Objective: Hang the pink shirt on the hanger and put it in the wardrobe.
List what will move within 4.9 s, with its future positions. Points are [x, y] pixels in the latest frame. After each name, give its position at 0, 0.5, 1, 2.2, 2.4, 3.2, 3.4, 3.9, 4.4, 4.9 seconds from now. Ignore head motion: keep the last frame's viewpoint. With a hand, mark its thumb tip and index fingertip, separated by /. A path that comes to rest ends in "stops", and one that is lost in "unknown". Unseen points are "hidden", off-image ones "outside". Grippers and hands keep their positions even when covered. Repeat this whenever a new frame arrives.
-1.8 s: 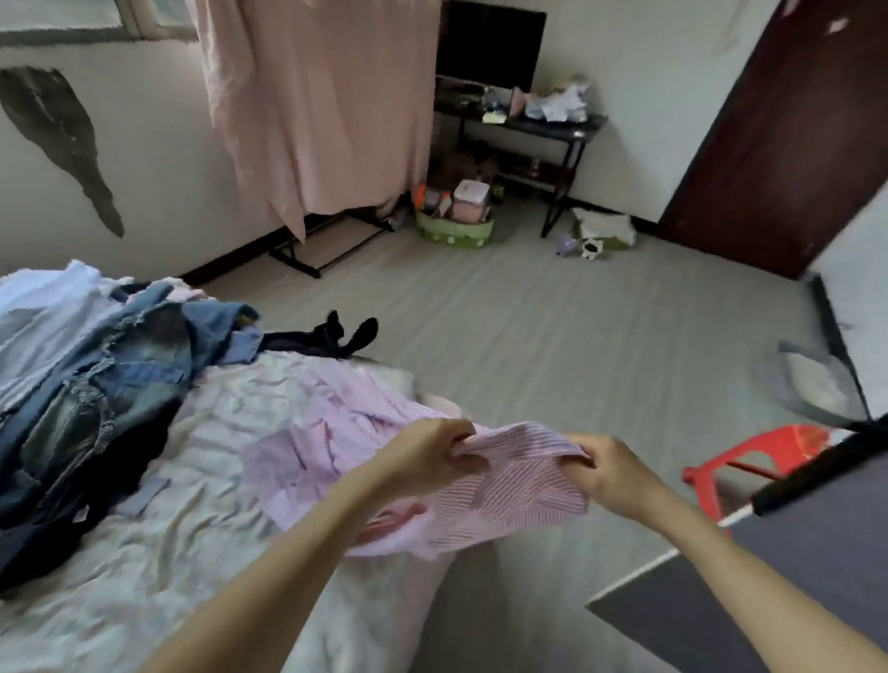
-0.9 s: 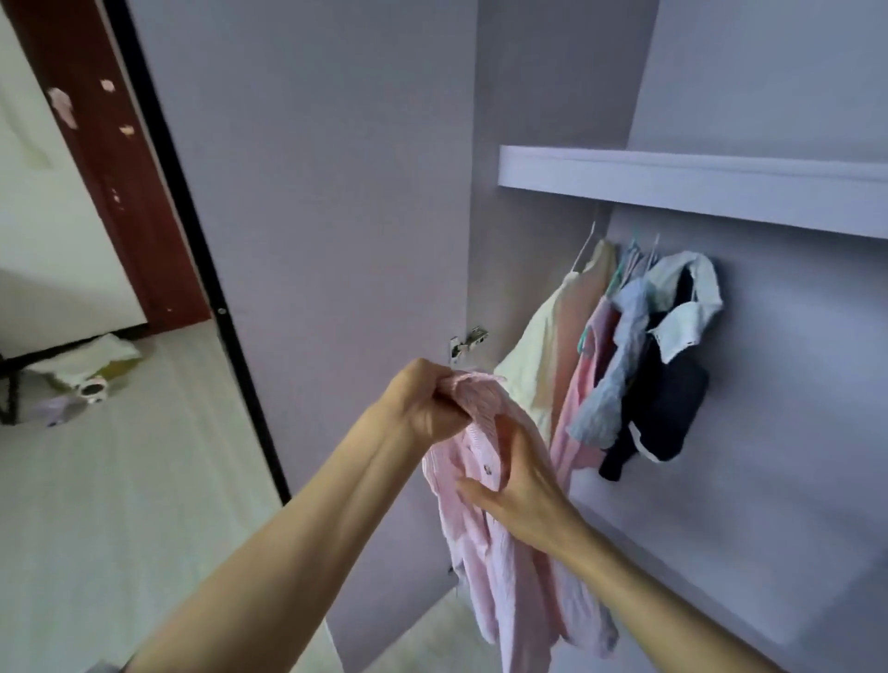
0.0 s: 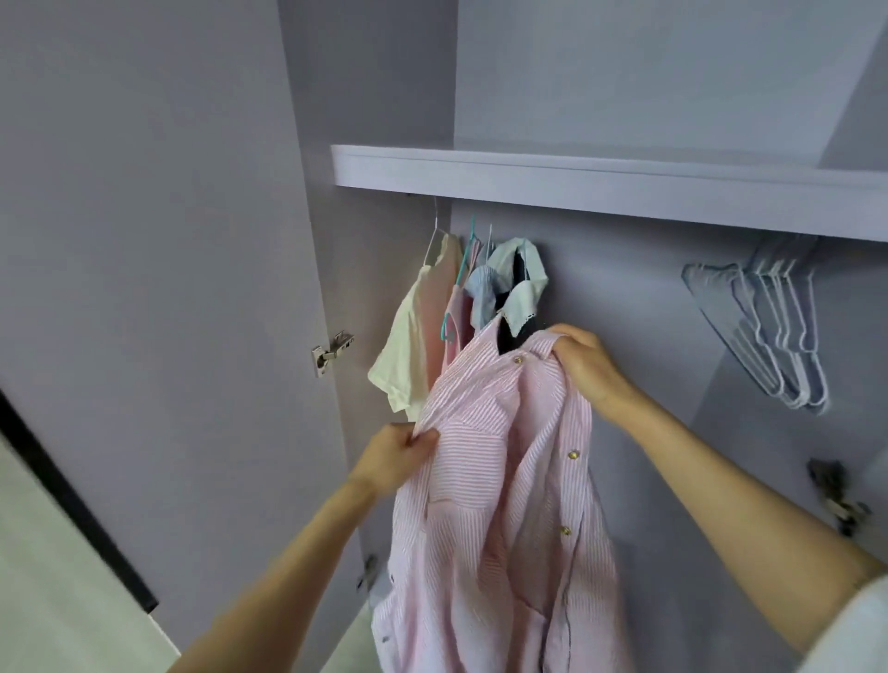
pink striped shirt: [497, 506] [476, 510] [519, 466] [566, 437] [564, 434] [487, 528] [499, 537] [592, 545] [545, 509] [428, 496]
white wire hanger: hidden hidden hidden [745, 305] [704, 303] [588, 401] [600, 398] [610, 373] [585, 394] [499, 459]
left hand: [434, 433]/[414, 455] [506, 372]/[489, 396] [505, 430]/[485, 428] [548, 336]/[562, 338] [542, 336]/[556, 338] [510, 428]/[525, 422] [535, 439]/[552, 437] [604, 419]/[629, 414] [533, 429]/[586, 424] [457, 384]/[457, 390]
right hand: [545, 343]/[526, 344] [521, 410]/[503, 377] [560, 311]/[543, 276] [762, 343]/[767, 345] [742, 331]/[740, 335] [626, 458]/[615, 469] [645, 478]/[642, 495] [625, 475]/[608, 478] [623, 383]/[599, 395] [529, 376]/[511, 402]

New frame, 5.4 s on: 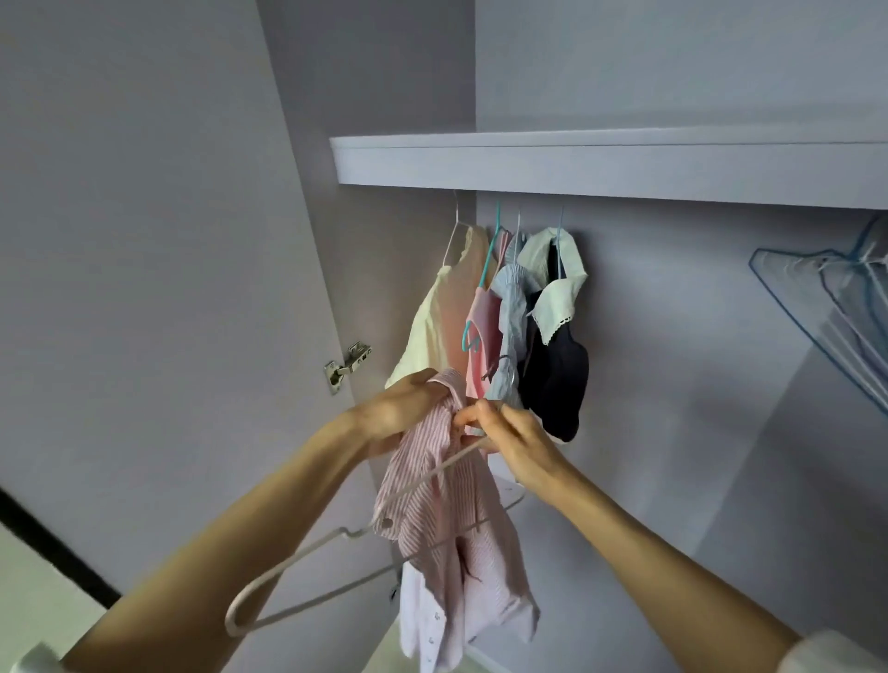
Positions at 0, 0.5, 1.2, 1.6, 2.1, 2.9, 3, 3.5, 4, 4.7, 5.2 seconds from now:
pink striped shirt: [451, 520] [471, 529] [419, 528] [435, 501] [425, 519] [385, 548] [391, 547] [425, 533] [449, 514] [445, 529] [443, 508]
white wire hanger: [402, 527] [499, 501] [528, 453] [523, 438] [511, 424] [500, 469] [503, 471] [505, 479] [490, 445] [467, 442] [443, 391]
left hand: [445, 391]/[459, 391] [459, 389]/[454, 395] [363, 405]/[361, 387] [373, 410]/[367, 378] [425, 412]/[423, 386] [419, 428]/[433, 403] [420, 428]/[432, 404] [421, 446]/[438, 417] [399, 421]/[426, 387] [377, 430]/[402, 395] [359, 396]/[379, 360]
right hand: [478, 402]/[450, 421] [508, 412]/[494, 418] [498, 377]/[510, 383] [497, 362]/[514, 368] [503, 359]/[498, 363] [459, 466]/[441, 437] [433, 479]/[419, 454] [495, 422]/[491, 406] [526, 400]/[518, 374] [631, 421]/[608, 395] [537, 474]/[550, 478]

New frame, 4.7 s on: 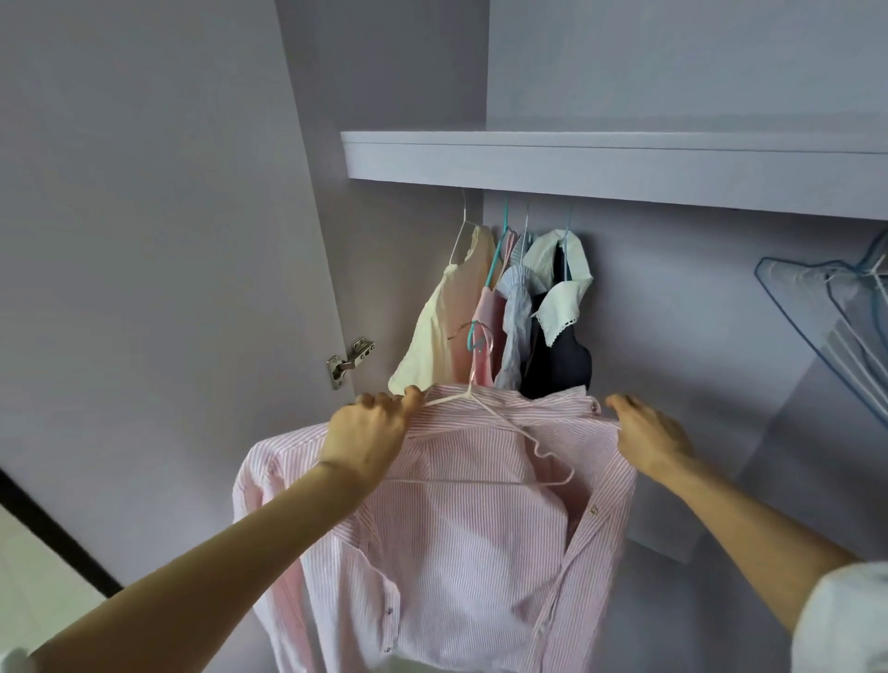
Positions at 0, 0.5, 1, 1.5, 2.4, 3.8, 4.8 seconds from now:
pink striped shirt: [444, 527] [443, 506] [429, 494] [468, 507] [477, 502] [452, 488] [596, 622]
white wire hanger: [469, 441] [446, 389] [474, 408] [470, 412] [474, 394] [408, 378] [601, 501]
left hand: [380, 426]/[406, 392] [363, 391]/[384, 356] [383, 394]/[417, 350] [432, 393]/[432, 363] [470, 366]/[460, 367] [404, 345]/[405, 353] [552, 464]/[552, 456]
right hand: [632, 426]/[610, 399] [538, 475]/[551, 480] [499, 383]/[494, 377] [499, 392]/[499, 400] [566, 385]/[548, 361] [622, 392]/[609, 379] [685, 572]/[688, 596]

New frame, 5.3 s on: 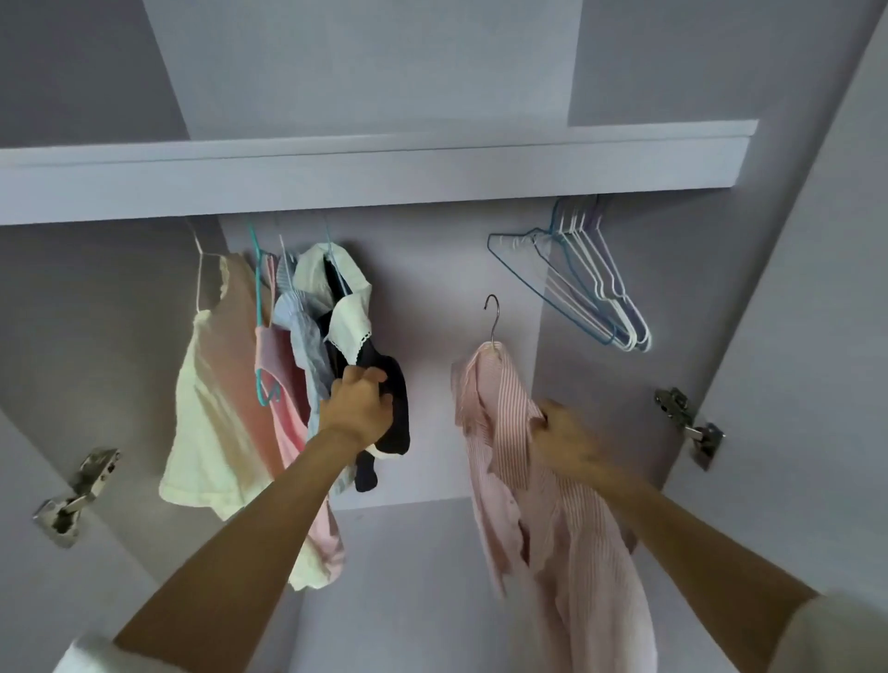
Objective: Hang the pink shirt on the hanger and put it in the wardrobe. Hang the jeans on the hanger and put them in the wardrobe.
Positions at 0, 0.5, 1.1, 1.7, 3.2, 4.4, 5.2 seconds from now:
pink striped shirt: [541, 506] [439, 408] [409, 412] [396, 316] stops
white wire hanger: [495, 368] [419, 268] [374, 261] hidden hidden hidden hidden
left hand: [386, 390]/[381, 369] [376, 347]/[346, 300] [365, 357]/[340, 319] outside/[110, 648] unknown
right hand: [534, 416]/[526, 415] [444, 329]/[441, 323] [394, 321]/[396, 310] [243, 606]/[225, 616] unknown

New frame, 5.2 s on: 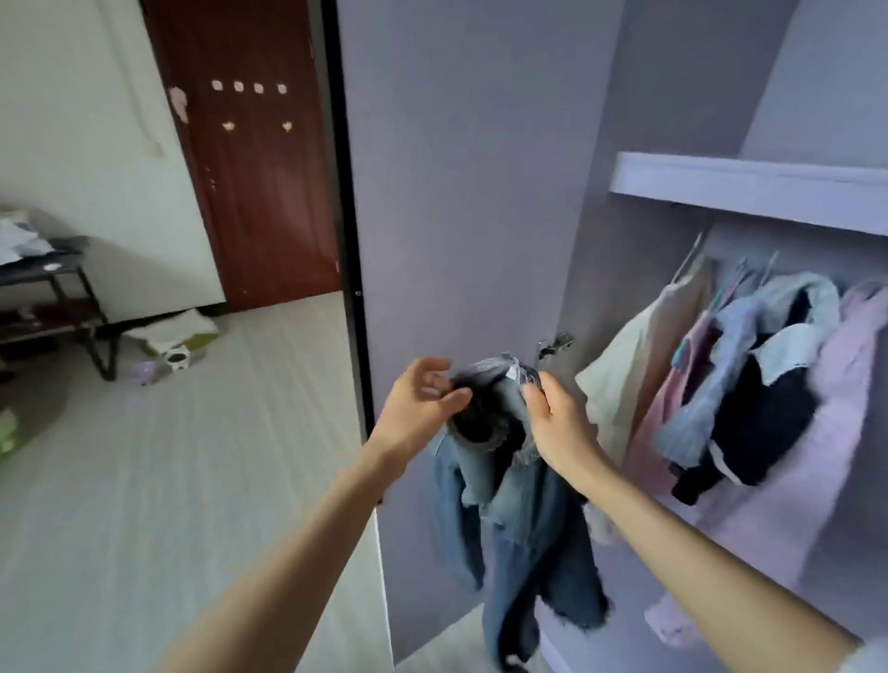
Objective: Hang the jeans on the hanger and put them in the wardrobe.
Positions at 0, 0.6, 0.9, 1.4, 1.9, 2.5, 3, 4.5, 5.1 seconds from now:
frayed denim jacket: [513, 506] [673, 565] [773, 569] outside outside [788, 502] [695, 524] [724, 504] [787, 555]
left hand: [466, 391]/[454, 369] [684, 477]/[671, 467] [738, 438]/[738, 442] outside outside/[880, 361] [807, 425]/[815, 433] [728, 434]/[734, 448] [642, 386]/[643, 398] [740, 493]/[763, 499]
right hand: [527, 385]/[526, 405] [718, 416]/[720, 426] outside/[878, 458] outside outside outside outside outside outside

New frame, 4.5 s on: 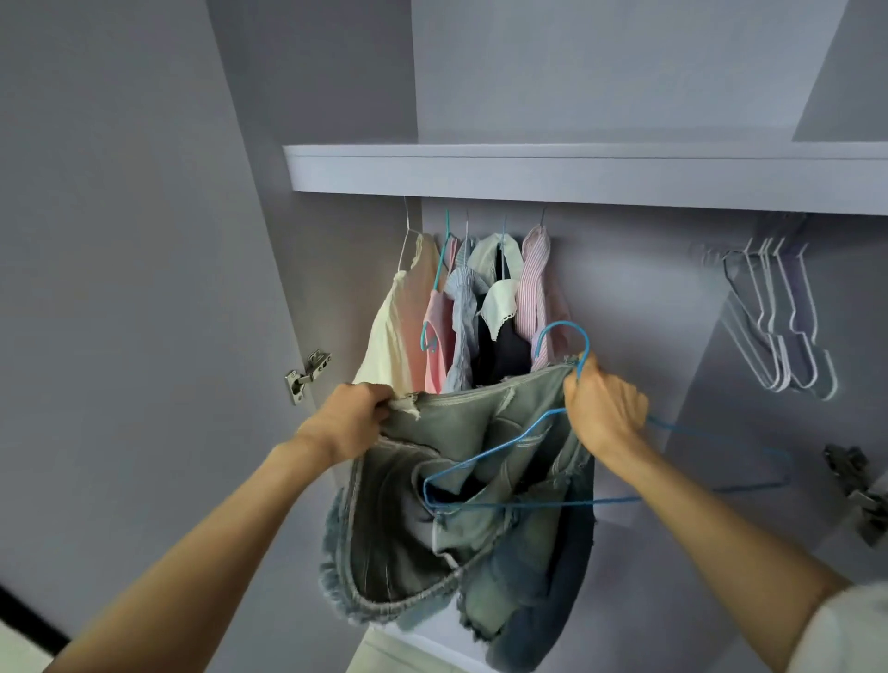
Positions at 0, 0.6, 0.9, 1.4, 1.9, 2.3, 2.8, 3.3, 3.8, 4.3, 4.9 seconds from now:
frayed denim jacket: [465, 506] [518, 536] [486, 519] [425, 513] [393, 528] [405, 518] [395, 505] [427, 510] [395, 502] [393, 495] [456, 485]
blue wire hanger: [590, 461] [605, 452] [569, 442] [523, 452] [479, 463] [479, 470] [432, 435] [415, 416] [418, 395] [419, 410] [435, 391]
left hand: [377, 400]/[383, 411] [478, 479]/[493, 478] [492, 430]/[480, 398] [456, 400]/[444, 393] [413, 411]/[387, 428] [416, 412]/[365, 428] [369, 391]/[349, 403] [352, 388]/[337, 394] [359, 375]/[341, 394] [358, 381]/[342, 382] [374, 361]/[315, 393]
right hand: [581, 369]/[589, 365] [587, 379]/[594, 383] [536, 372]/[526, 385] [512, 417]/[501, 406] [493, 424]/[471, 420] [475, 408]/[491, 410] [573, 391]/[556, 370] [567, 378]/[557, 371] [519, 460]/[524, 476] [504, 390]/[504, 392] [550, 371]/[533, 352]

